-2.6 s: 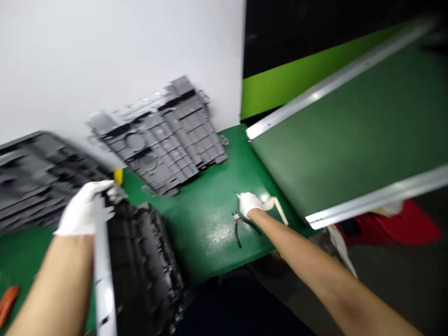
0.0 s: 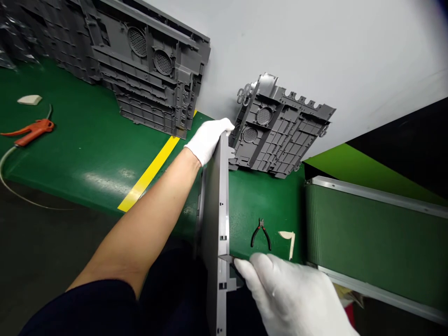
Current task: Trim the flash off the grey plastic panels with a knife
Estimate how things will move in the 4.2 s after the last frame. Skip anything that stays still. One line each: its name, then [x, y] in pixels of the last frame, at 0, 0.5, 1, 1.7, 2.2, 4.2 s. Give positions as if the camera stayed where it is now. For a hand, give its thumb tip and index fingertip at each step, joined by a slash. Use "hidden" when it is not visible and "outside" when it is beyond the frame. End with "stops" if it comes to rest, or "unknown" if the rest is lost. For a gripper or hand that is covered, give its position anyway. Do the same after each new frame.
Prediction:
grey plastic panel: [216, 233] [217, 232] [221, 208] [220, 208] [220, 209] [233, 191]
small trimming knife: [231, 260] [232, 193] [233, 144] [231, 142] [231, 145] [314, 188]
left hand: [233, 127]/[222, 134] [233, 126]/[224, 134] [240, 118]/[231, 132] [239, 120]/[231, 133] [240, 122]/[231, 132] [185, 174]/[192, 181]

